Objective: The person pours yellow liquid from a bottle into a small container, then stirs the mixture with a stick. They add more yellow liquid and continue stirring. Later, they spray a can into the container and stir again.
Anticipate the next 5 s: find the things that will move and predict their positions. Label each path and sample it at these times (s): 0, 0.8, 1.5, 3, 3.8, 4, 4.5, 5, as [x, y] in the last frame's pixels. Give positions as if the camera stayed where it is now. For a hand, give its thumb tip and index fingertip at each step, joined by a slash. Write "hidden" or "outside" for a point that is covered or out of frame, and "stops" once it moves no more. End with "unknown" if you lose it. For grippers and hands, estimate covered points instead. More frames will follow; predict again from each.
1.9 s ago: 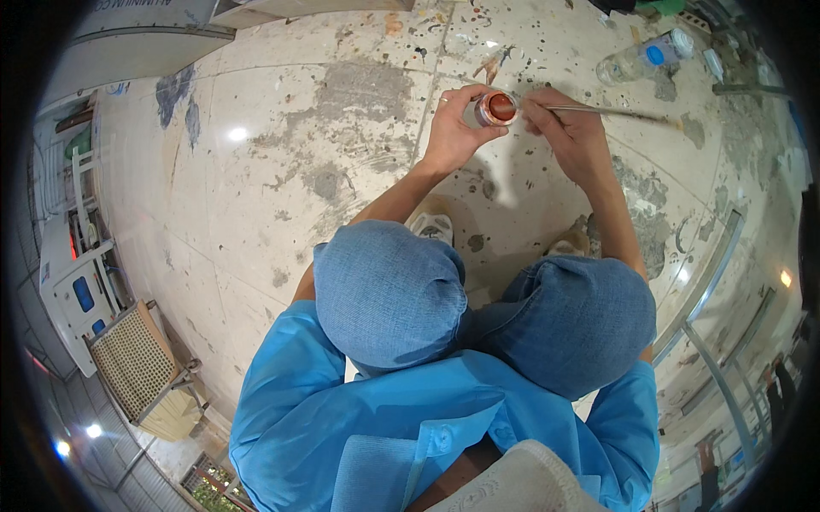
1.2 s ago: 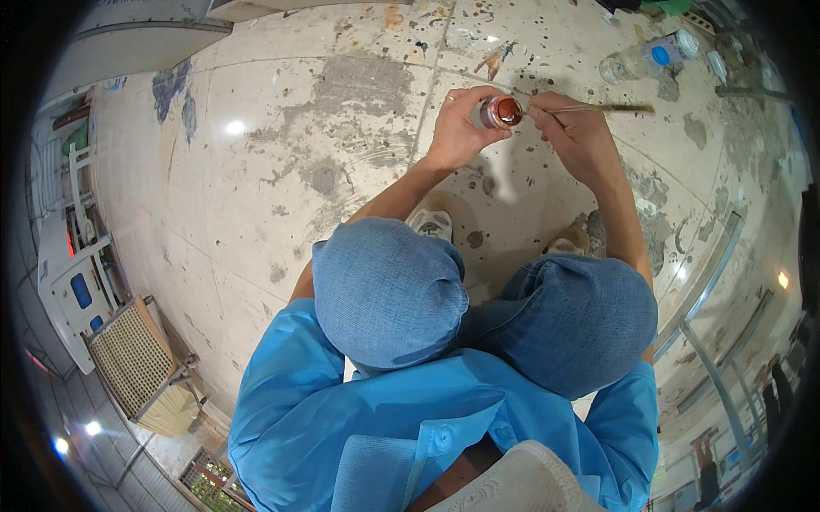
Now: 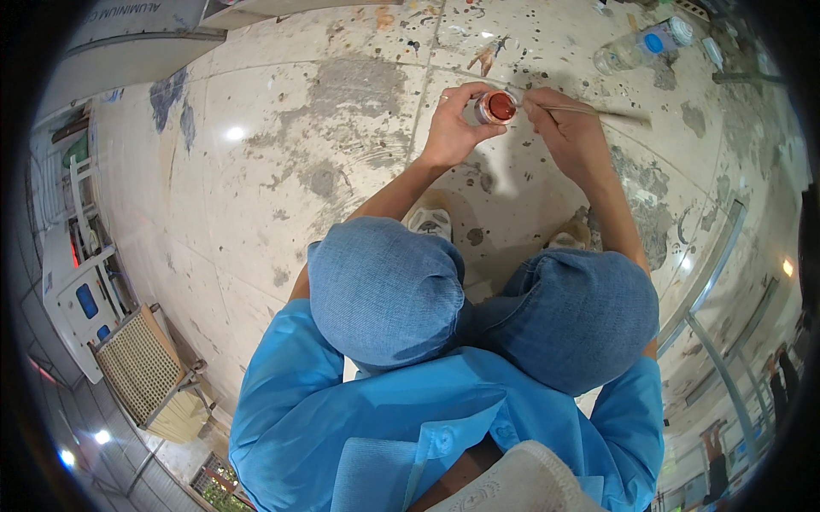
long thin stirring stick: [580, 110] [593, 106] [589, 119] [603, 107] [603, 130] [610, 132] [606, 122] [615, 122]
right hand: [527, 104]/[527, 114] [530, 105]/[527, 105] [533, 111]/[526, 115] [558, 99]/[552, 102] [557, 119]/[551, 116] [564, 122]/[556, 119] [563, 109]/[555, 105] [574, 108]/[565, 106]

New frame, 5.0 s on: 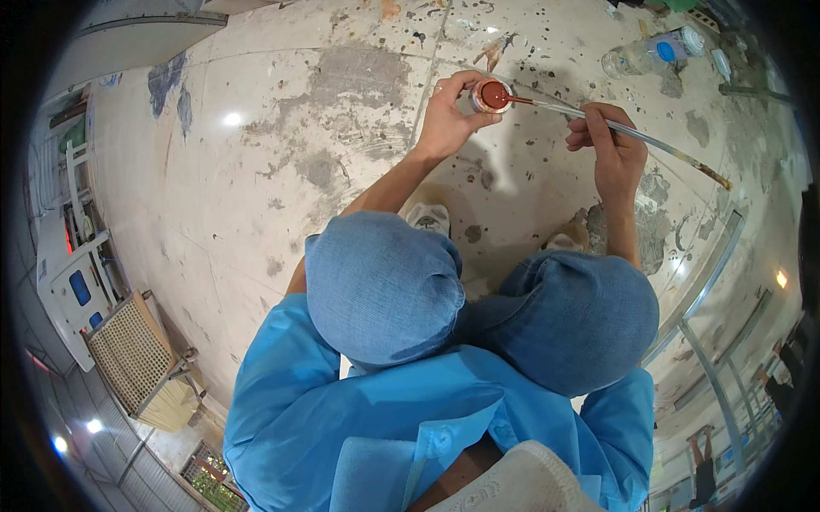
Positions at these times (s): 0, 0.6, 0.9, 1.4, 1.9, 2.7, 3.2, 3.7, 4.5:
small jar of red-brown paint: [488, 97] [465, 82] [451, 80] [465, 90] [416, 90] [318, 79] [310, 212] [286, 186] [280, 78]
long thin stirring stick: [623, 128] [607, 135] [564, 103] [560, 90] [560, 90] hidden hidden hidden hidden
clear plastic bottle with pale blue cap and white label: hidden hidden hidden hidden hidden hidden outside outside [341, 21]
left hand: [499, 120]/[486, 81] [484, 103]/[463, 70] [468, 100]/[448, 68] [475, 110]/[458, 77] [432, 108]/[408, 73] [339, 90]/[304, 69] [327, 212]/[303, 210] [304, 185]/[273, 179] [298, 86]/[267, 73]
right hand: [582, 111]/[573, 108] [583, 123]/[575, 115] [564, 95]/[557, 94] [549, 109]/[538, 111] [549, 129]/[544, 136] outside outside outside [336, 37]/[338, 7]

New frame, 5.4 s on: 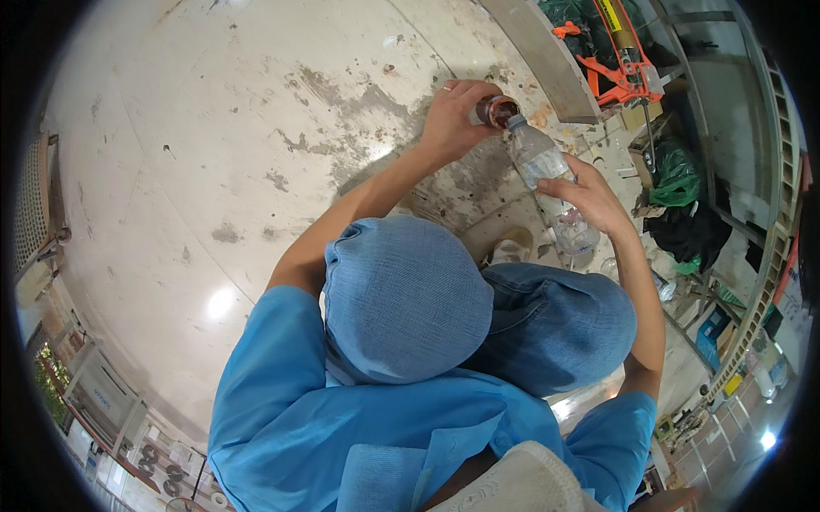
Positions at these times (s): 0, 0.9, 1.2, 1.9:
clear plastic bottle with pale blue cap and white label: [550, 182] [573, 195] stops
right hand: [543, 184]/[540, 167] [559, 186]/[563, 185] stops

